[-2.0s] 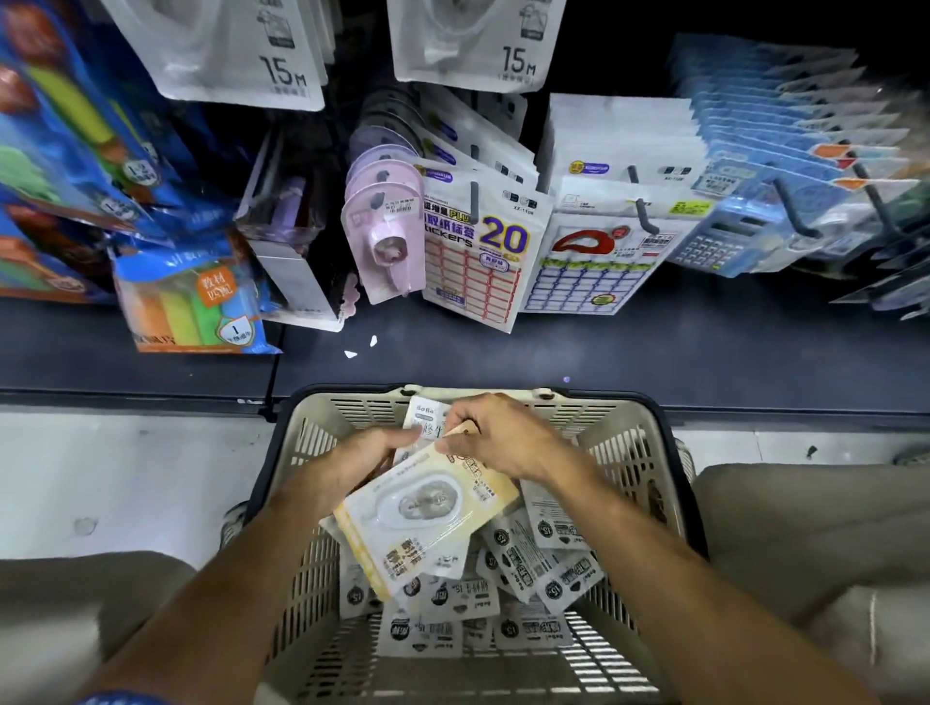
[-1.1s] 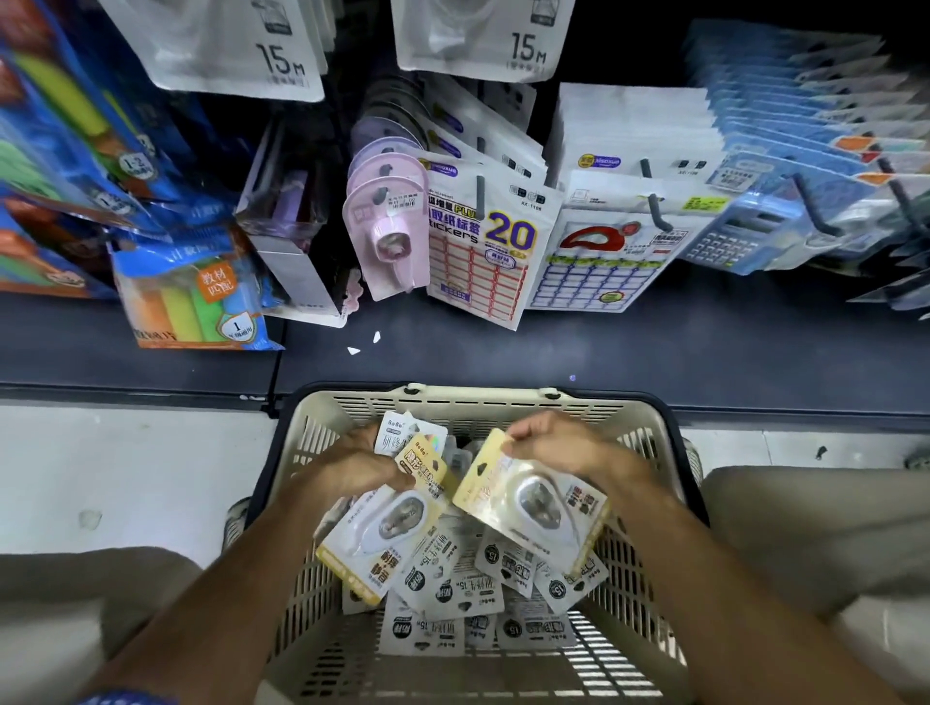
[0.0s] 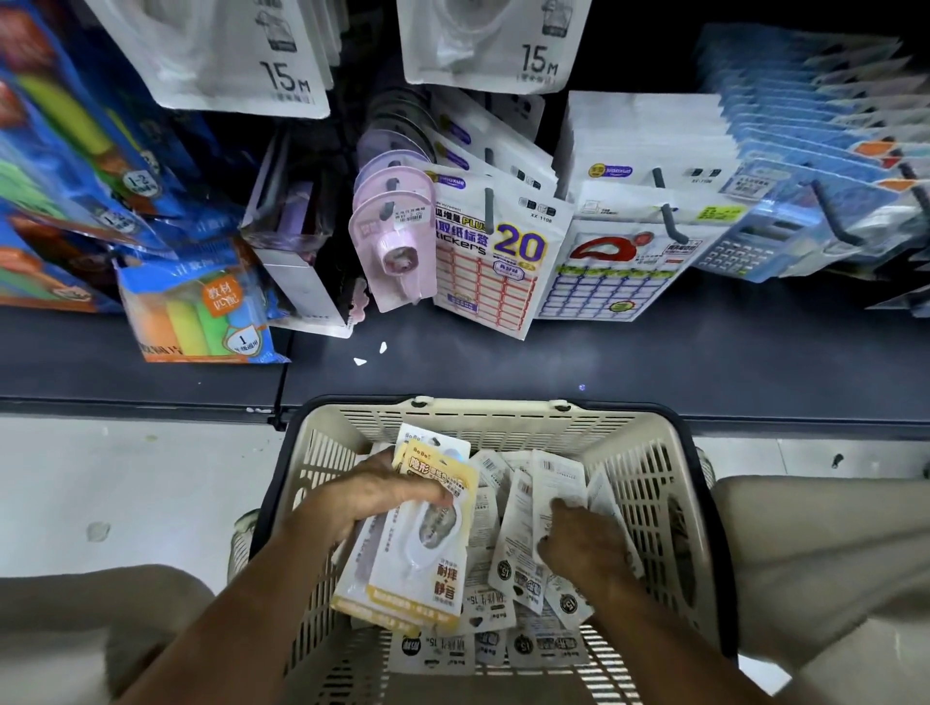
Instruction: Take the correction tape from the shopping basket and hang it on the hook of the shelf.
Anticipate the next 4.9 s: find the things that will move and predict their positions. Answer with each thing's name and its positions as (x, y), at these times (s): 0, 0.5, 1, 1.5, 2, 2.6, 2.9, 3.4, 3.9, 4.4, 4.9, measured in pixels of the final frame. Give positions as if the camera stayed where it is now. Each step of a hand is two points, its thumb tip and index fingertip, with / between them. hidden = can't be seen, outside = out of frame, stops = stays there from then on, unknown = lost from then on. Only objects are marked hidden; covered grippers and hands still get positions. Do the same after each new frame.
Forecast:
yellow correction tape pack: hidden hidden (504, 523) (555, 452) (636, 303) (485, 276) (563, 136) outside outside hidden hidden
yellow correction tape pack: (426, 535) (412, 521) (418, 547) (388, 446) (366, 346) (275, 318) (343, 253) (406, 203) (515, 123) (577, 101) hidden
yellow correction tape pack: (363, 570) (348, 556) (376, 575) hidden hidden hidden hidden hidden hidden (376, 295) (444, 252)
white correction tape pack: hidden hidden hidden (401, 210) (331, 40) outside outside hidden hidden outside hidden
left hand: (454, 502)/(429, 474) (442, 496)/(423, 464) (468, 499)/(477, 472) (444, 390)/(457, 288) (418, 314)/(405, 188) (381, 265)/(385, 205) (421, 273)/(421, 171) unknown
right hand: (538, 540)/(554, 505) (562, 485)/(557, 483) (509, 444)/(495, 437) (446, 307)/(488, 302) (392, 38)/(495, 91) (460, 88)/(488, 131) (534, 149)/(486, 119) unknown

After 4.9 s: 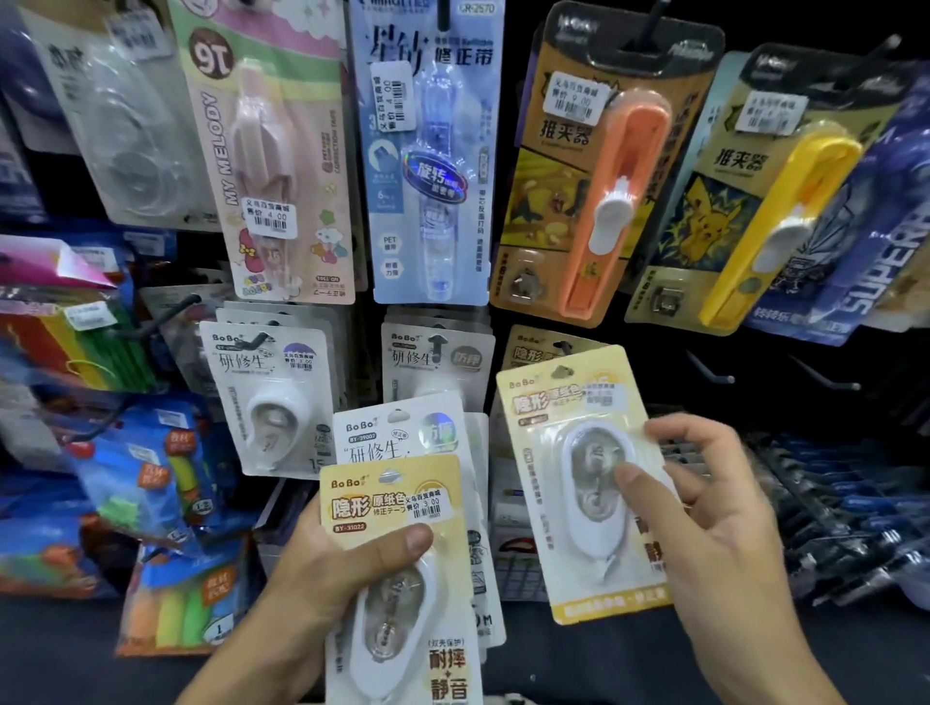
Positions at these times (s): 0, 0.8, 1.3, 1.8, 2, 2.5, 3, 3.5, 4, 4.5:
yellow correction tape pack: (593, 483) (566, 371) (566, 371) hidden hidden hidden hidden hidden hidden hidden
yellow correction tape pack: (400, 596) (515, 515) (580, 413) stops
white correction tape pack: (407, 433) (395, 519) (444, 515) (465, 471) (481, 466) (420, 399) hidden hidden hidden hidden
white correction tape pack: hidden hidden hidden (314, 478) (292, 471) (298, 504) (265, 402) (272, 524) stops
white correction tape pack: hidden hidden hidden hidden hidden hidden (383, 503) (396, 442) (376, 601) (376, 601)
left hand: (436, 611)/(424, 499) (429, 532)/(423, 471) (460, 520)/(426, 451) (270, 441)/(287, 415) (235, 437)/(255, 416) (272, 448)/(294, 426) (338, 501)/(345, 414) (330, 556)/(340, 462) outside/(364, 674) outside
right hand: (618, 461)/(644, 434) (524, 522)/(542, 476) (558, 467)/(600, 437) (481, 497)/(500, 417) (509, 486)/(540, 419) (359, 508)/(399, 441) (447, 434)/(456, 371) (456, 426)/(458, 363) outside/(458, 681) outside

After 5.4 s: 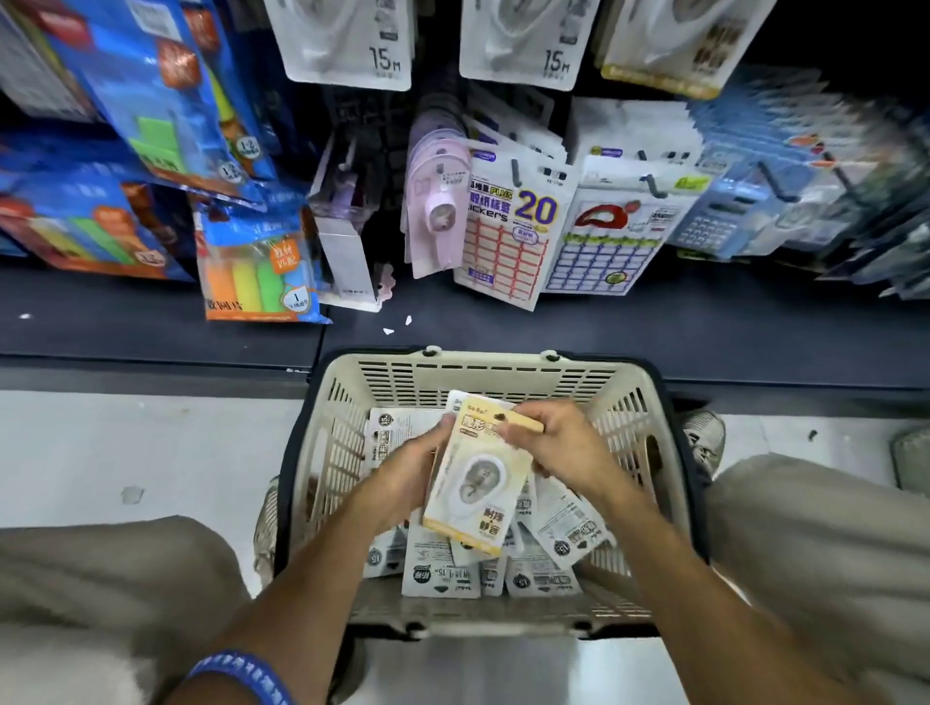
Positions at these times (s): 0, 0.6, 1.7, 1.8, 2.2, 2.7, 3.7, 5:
yellow correction tape pack: (482, 472) (407, 458) (399, 413) (409, 421) hidden hidden hidden hidden
white correction tape pack: hidden hidden (400, 491) (415, 499) (437, 605) (446, 567) (524, 344) outside
yellow correction tape pack: hidden hidden (502, 473) (484, 469) (441, 520) (427, 494) (508, 184) outside
yellow correction tape pack: hidden hidden hidden hidden hidden (514, 531) (830, 26) outside
left hand: (471, 434)/(467, 455) (420, 445)/(409, 421) (426, 478)/(416, 454) (439, 477)/(439, 459) (466, 491)/(444, 478) (438, 468)/(430, 470) (567, 105)/(546, 63) outside
right hand: (496, 429)/(494, 426) (501, 504)/(482, 486) (522, 457)/(509, 463) (508, 452)/(496, 457) (506, 516)/(486, 507) (526, 542)/(513, 529) outside outside

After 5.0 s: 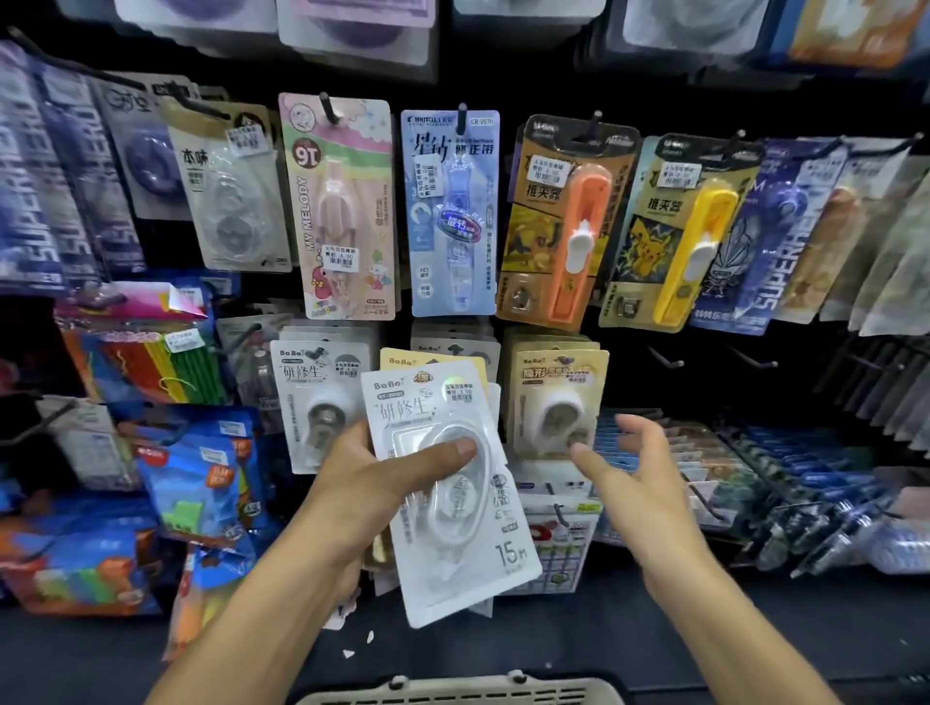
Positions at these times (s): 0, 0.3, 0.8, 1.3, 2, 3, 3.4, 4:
yellow correction tape pack: (429, 363) (406, 446) (315, 427) (297, 433) (544, 443) (561, 401) stops
white correction tape pack: (450, 491) (491, 450) (459, 457) (464, 443) hidden (463, 362) hidden hidden
white correction tape pack: hidden (427, 564) (338, 541) (325, 554) (400, 455) (471, 480) (475, 441) (414, 335)
left hand: (485, 467)/(454, 425) (461, 444)/(441, 412) (348, 414)/(329, 373) (339, 422)/(326, 381) (401, 459)/(397, 416) (457, 477)/(453, 450) (414, 451)/(412, 426) (410, 532)/(414, 500)
right hand: (547, 438)/(572, 416) (489, 485)/(497, 450) (465, 455)/(470, 426) (476, 446)/(485, 428) (568, 421)/(574, 417) (463, 475)/(486, 427) (468, 429)/(476, 382) (510, 529)/(494, 510)

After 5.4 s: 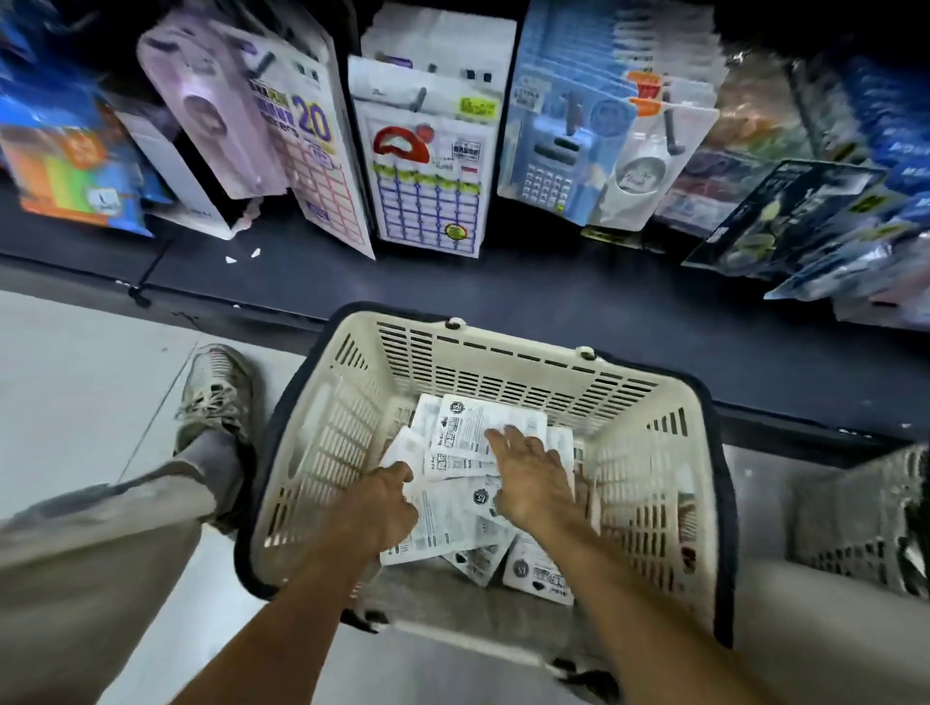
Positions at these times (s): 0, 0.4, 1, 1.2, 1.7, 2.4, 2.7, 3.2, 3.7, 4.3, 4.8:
white correction tape pack: hidden hidden hidden hidden hidden (462, 413) (417, 419) (424, 472) (401, 494) (375, 480) (451, 269)
yellow correction tape pack: hidden hidden hidden hidden hidden hidden hidden hidden (505, 455) (434, 401) (748, 134)
yellow correction tape pack: hidden hidden hidden hidden hidden (507, 402) (427, 504) (422, 546) (394, 569) (366, 554) (456, 397)
yellow correction tape pack: hidden (453, 402) (393, 465) (367, 478) (392, 371) (369, 387) (380, 481) hidden hidden hidden hidden
left hand: (404, 506)/(412, 478) (433, 429)/(423, 435) (403, 458)/(391, 427) (377, 461)/(366, 429) (404, 378)/(388, 345) (382, 400)/(356, 361) (386, 389)/(421, 411) (437, 480)/(431, 449) (424, 492)/(392, 471) (409, 478)/(389, 447) (489, 253)/(464, 225)
right hand: (515, 493)/(493, 424) (470, 419)/(468, 411) (459, 521)/(426, 477) (429, 523)/(400, 486) (442, 508)/(425, 459) (491, 422)/(486, 417) (433, 447)/(433, 395) (440, 449)/(433, 430) (470, 491)/(492, 463) (469, 414)/(467, 406) (732, 208)/(766, 143)

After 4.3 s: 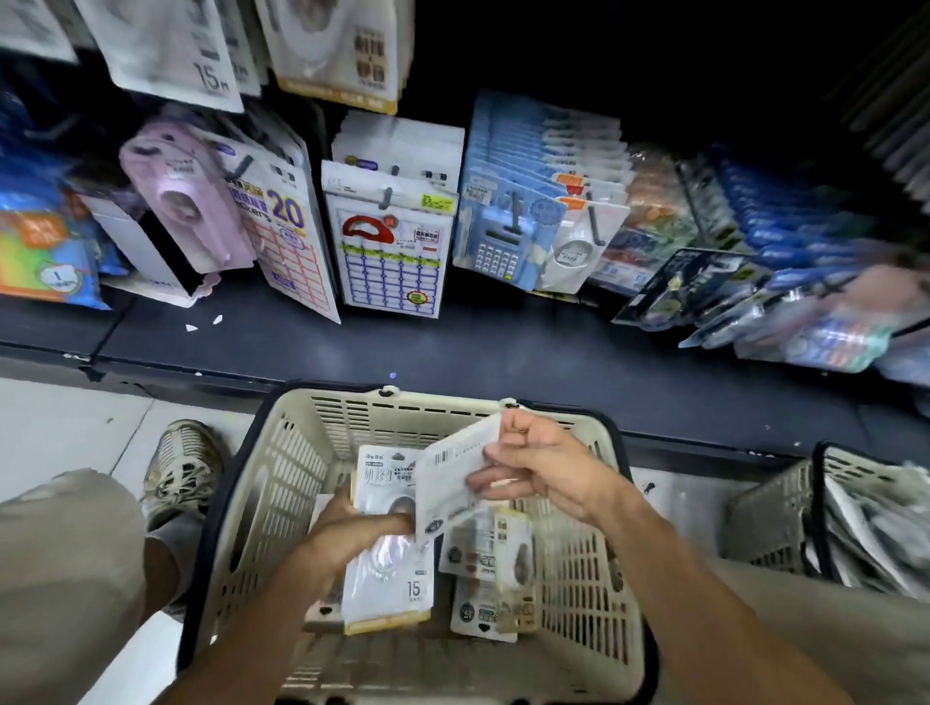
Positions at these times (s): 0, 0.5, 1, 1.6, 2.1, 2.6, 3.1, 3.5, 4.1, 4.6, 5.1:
white correction tape pack: (389, 535) (479, 341) outside outside outside outside outside outside outside outside outside
yellow correction tape pack: (459, 477) outside hidden outside hidden hidden hidden hidden hidden hidden hidden
yellow correction tape pack: (387, 621) (496, 501) (358, 233) outside outside outside outside outside outside outside outside
left hand: (427, 531)/(400, 489) (535, 334)/(485, 272) outside unknown
right hand: (489, 458)/(487, 450) (923, 305)/outside outside outside outside outside outside outside outside outside outside

